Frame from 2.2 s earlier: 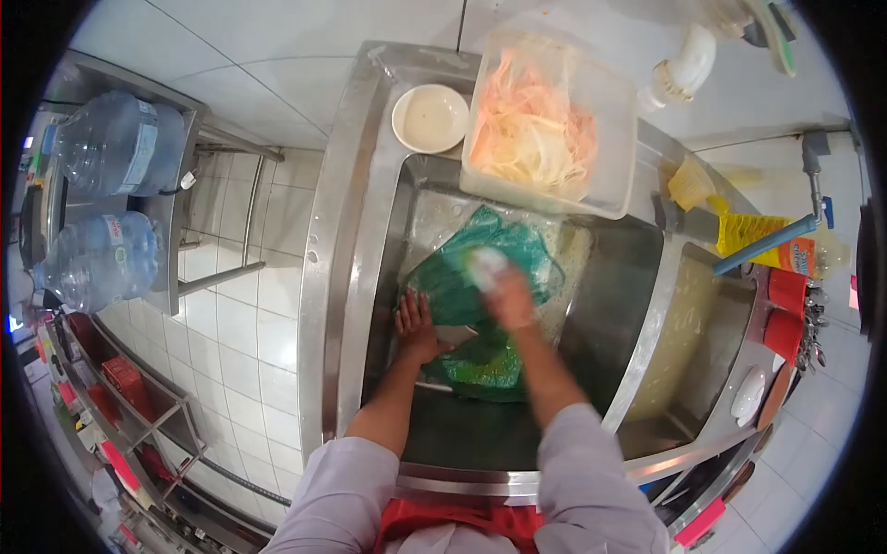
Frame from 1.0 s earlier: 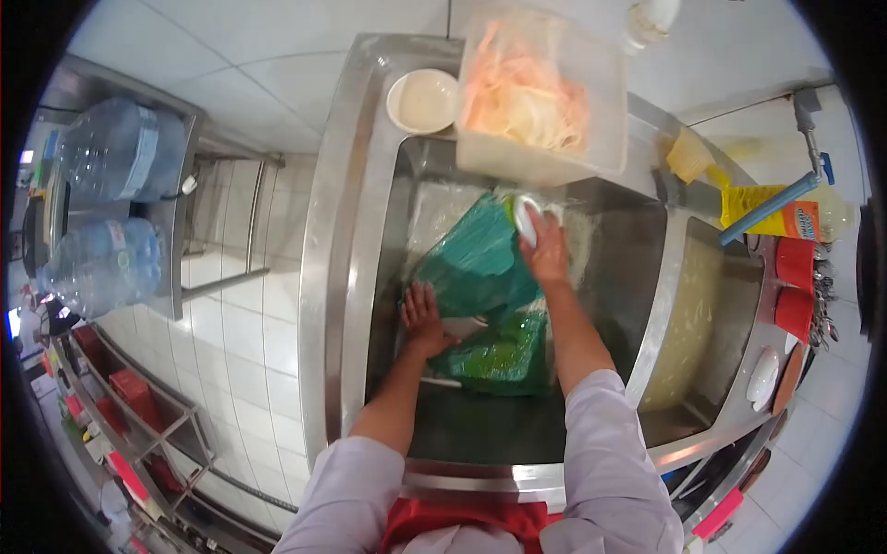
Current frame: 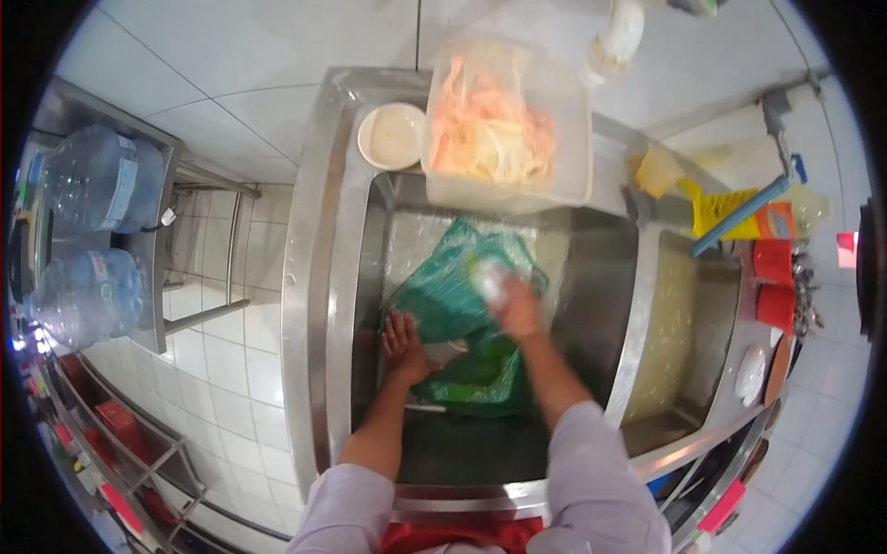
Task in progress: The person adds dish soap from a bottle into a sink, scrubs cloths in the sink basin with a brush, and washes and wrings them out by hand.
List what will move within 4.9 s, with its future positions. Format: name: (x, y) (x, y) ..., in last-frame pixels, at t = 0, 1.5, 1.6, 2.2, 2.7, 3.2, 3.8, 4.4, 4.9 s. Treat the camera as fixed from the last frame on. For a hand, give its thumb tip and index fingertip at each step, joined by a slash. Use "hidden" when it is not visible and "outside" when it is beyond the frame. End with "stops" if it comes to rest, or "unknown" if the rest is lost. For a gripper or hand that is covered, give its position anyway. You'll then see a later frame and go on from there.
teal green cloth: (455, 281) (457, 284) (450, 285) (451, 289) (465, 281) (467, 298) (477, 271) (457, 276) (451, 292)
white scrub brush with green bristles: (488, 278) (500, 242) (495, 248) (472, 242) (523, 260) (525, 280) (537, 332) (408, 312) (459, 274)
left hand: (441, 366)/(403, 314) (440, 365)/(405, 314) (440, 365)/(405, 314) (442, 365)/(406, 315) (450, 314)/(429, 288) (442, 251)/(443, 241) (431, 351)/(426, 333) (428, 350)/(398, 318) (430, 354)/(398, 319)
right hand: (489, 304)/(490, 276) (496, 271)/(504, 245) (497, 270)/(511, 239) (469, 270)/(478, 236) (518, 283)/(546, 258) (530, 313)/(549, 284) (533, 353)/(551, 325) (433, 325)/(423, 286) (468, 297)/(463, 276)

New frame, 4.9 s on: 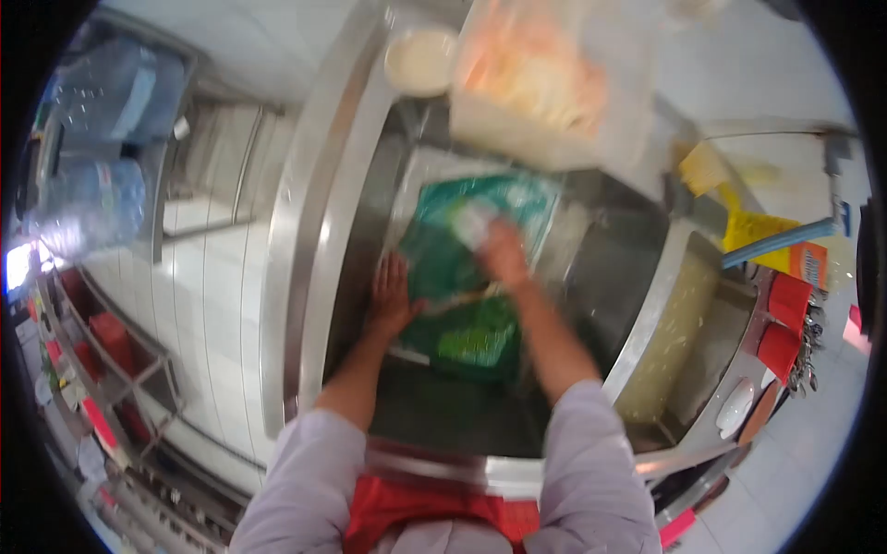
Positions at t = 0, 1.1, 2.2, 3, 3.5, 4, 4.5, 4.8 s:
teal green cloth: (460, 241) (469, 238) (476, 235) (539, 367) (714, 536) (781, 433) (774, 397) (749, 404)
white scrub brush with green bristles: (473, 224) (545, 220) (552, 227) (641, 173) stops
left hand: (426, 302)/(399, 259) (427, 323)/(402, 269) (428, 311)/(405, 269) (557, 402)/(553, 382) (724, 536)/(724, 544) (802, 444)/(804, 447) (785, 402)/(788, 397) (790, 409)/(795, 407)
right hand: (477, 250)/(476, 227) (494, 250)/(514, 227) (538, 246)/(566, 244) (486, 397)/(546, 349) (693, 543)/(714, 527) (784, 397)/(788, 392) (765, 389)/(776, 373) (738, 375)/(738, 362)

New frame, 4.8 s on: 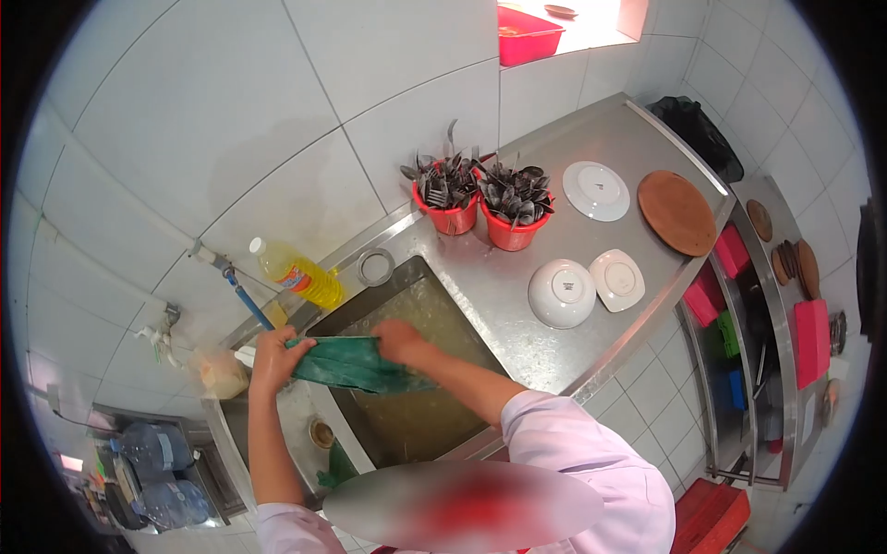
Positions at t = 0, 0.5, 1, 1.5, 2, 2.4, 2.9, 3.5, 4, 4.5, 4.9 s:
teal green cloth: (346, 364) (364, 336) (416, 371) (412, 393) (402, 408) (408, 394) (414, 379) (420, 392) (401, 382) (413, 393) (407, 386)
left hand: (313, 344)/(293, 348) (352, 401)/(344, 391) (420, 395)/(398, 357) (400, 391)/(412, 390) (412, 404)/(417, 405) (423, 385)/(417, 370) (411, 388)/(400, 370) (408, 394)/(417, 391) (398, 382)/(415, 378) (410, 381)/(427, 387) (398, 388)/(418, 385)
right hand: (382, 344)/(377, 339) (429, 331)/(416, 329) (426, 372)/(407, 353) (429, 382)/(429, 370) (417, 399)/(402, 388) (422, 383)/(415, 373) (422, 385)/(426, 376) (422, 387)/(417, 384) (406, 383)/(407, 382) (396, 387)/(401, 391) (405, 382)/(404, 383)

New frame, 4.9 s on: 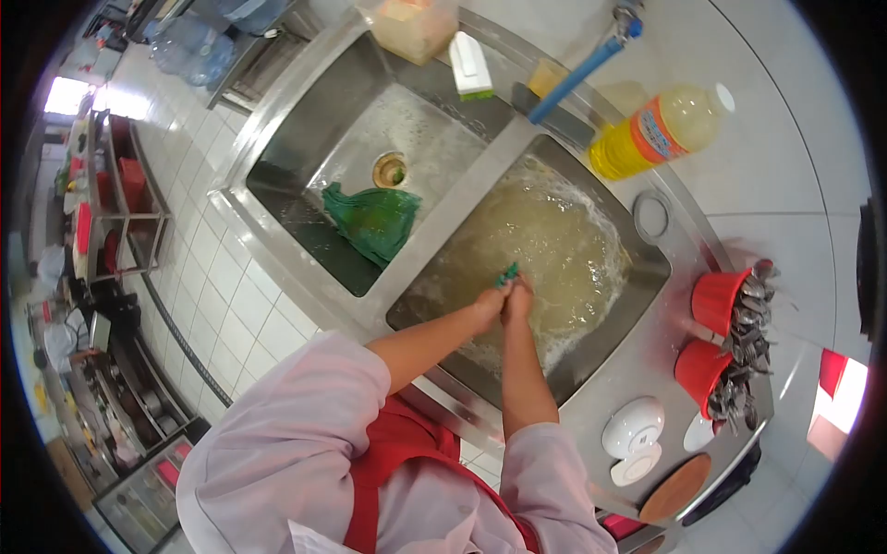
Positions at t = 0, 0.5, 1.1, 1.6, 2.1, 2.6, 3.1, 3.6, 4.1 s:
teal green cloth: (507, 277) (531, 274) (571, 269) (545, 290) (604, 252) (525, 278) (516, 276) (509, 287) (508, 338)
left hand: (506, 273)/(511, 287) (484, 262)/(496, 272) (550, 213)/(553, 215) (602, 297)/(600, 266) (541, 211)/(560, 196) (472, 314)/(491, 282) (489, 273)/(500, 246) (510, 280)/(518, 291) (522, 351)/(513, 346)
right hand: (512, 274)/(507, 268) (492, 274)/(490, 285) (605, 295)/(610, 284) (590, 305)/(602, 277) (673, 292)/(674, 278) (533, 349)/(557, 306) (535, 289)/(542, 274) (516, 301)/(529, 285) (526, 349)/(530, 320)

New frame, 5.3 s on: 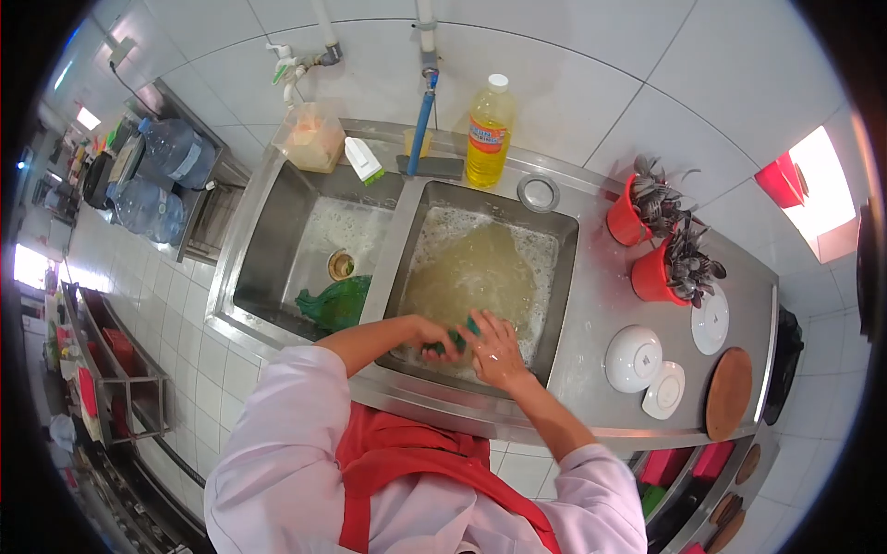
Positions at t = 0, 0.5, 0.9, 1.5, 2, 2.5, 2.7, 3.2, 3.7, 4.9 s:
teal green cloth: (457, 338) (476, 314) (491, 295) (442, 344) (470, 295) (501, 239) (471, 277) (466, 313) (463, 319) (467, 230)
left hand: (459, 358)/(453, 354) (479, 332)/(476, 323) (487, 289)/(503, 281) (462, 360)/(455, 353) (451, 305)/(452, 296) (483, 242)/(486, 220) (472, 296)/(464, 283) (467, 330)/(456, 316) (467, 310)/(464, 308) (437, 186)/(442, 179)
right hand: (476, 347)/(469, 320) (476, 325)/(485, 317) (476, 301)/(480, 306) (456, 346)/(448, 326) (445, 308)/(450, 294) (503, 256)/(487, 255) (465, 315)/(466, 306) (479, 305)/(478, 308) (471, 304)/(470, 306) (557, 247)/(565, 249)

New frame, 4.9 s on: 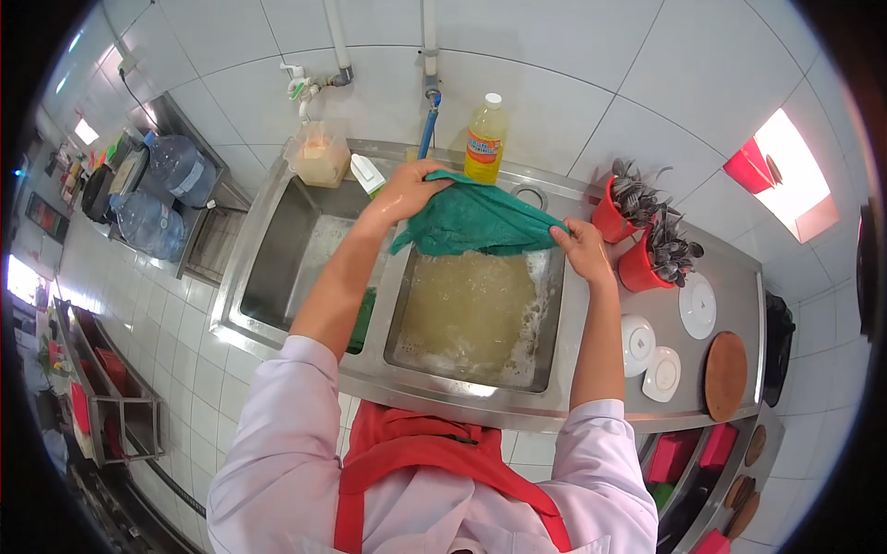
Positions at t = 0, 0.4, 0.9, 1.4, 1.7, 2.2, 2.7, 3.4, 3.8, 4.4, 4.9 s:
teal green cloth: (474, 222) (503, 255) (504, 236) (479, 281) (472, 295) (467, 314) (500, 220) (504, 229) (503, 232) (498, 245) (491, 249)
left hand: (448, 183)/(452, 178) (451, 212)/(452, 224) (449, 189)/(451, 199) (437, 310)/(448, 307) (437, 324)/(436, 328) (433, 298)/(432, 294) (434, 192)/(436, 192) (438, 181)/(441, 181) (437, 180)/(442, 180) (509, 199)/(520, 180) (510, 177)/(499, 199)
right hand: (551, 233)/(557, 236) (556, 227)/(557, 228) (569, 225)/(573, 230) (503, 315)/(503, 314) (489, 321)/(490, 324) (513, 298)/(514, 301) (573, 212)/(575, 212) (585, 207)/(589, 210) (587, 208)/(591, 209) (512, 206)/(514, 195) (469, 254)/(477, 239)

